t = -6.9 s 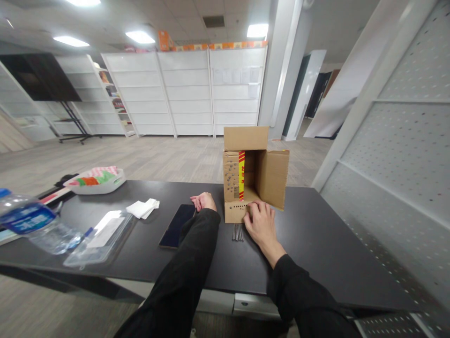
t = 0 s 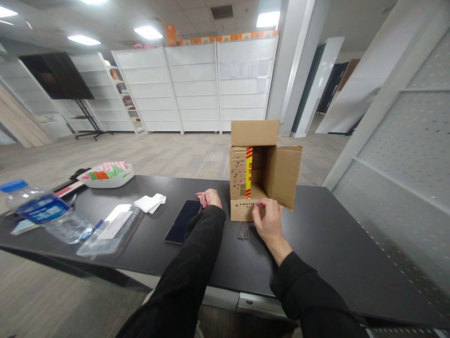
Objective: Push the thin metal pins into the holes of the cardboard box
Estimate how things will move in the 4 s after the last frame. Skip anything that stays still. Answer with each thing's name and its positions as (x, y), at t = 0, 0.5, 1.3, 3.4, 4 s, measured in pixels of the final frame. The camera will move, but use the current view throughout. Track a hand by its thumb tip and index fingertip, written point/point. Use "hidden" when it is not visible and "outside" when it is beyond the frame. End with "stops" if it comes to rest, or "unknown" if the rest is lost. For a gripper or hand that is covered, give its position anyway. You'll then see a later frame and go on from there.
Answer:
left hand: (206, 197)/(199, 193) (207, 198)/(200, 193) (217, 197)/(205, 191) (216, 198)/(207, 191) (208, 198)/(201, 192)
right hand: (257, 206)/(257, 206) (257, 206)/(256, 206) (258, 207)/(258, 205) (252, 241)/(250, 243) (253, 242)/(251, 244)

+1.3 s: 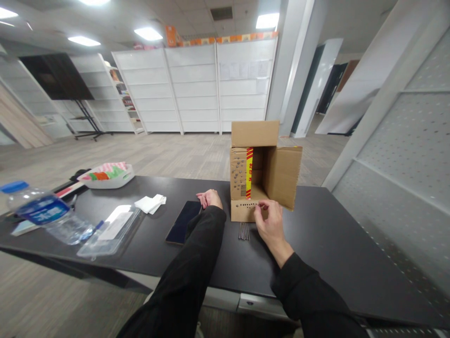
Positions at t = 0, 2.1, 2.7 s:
right hand: (258, 208)/(258, 205) (252, 241)/(251, 244) (253, 242)/(251, 244)

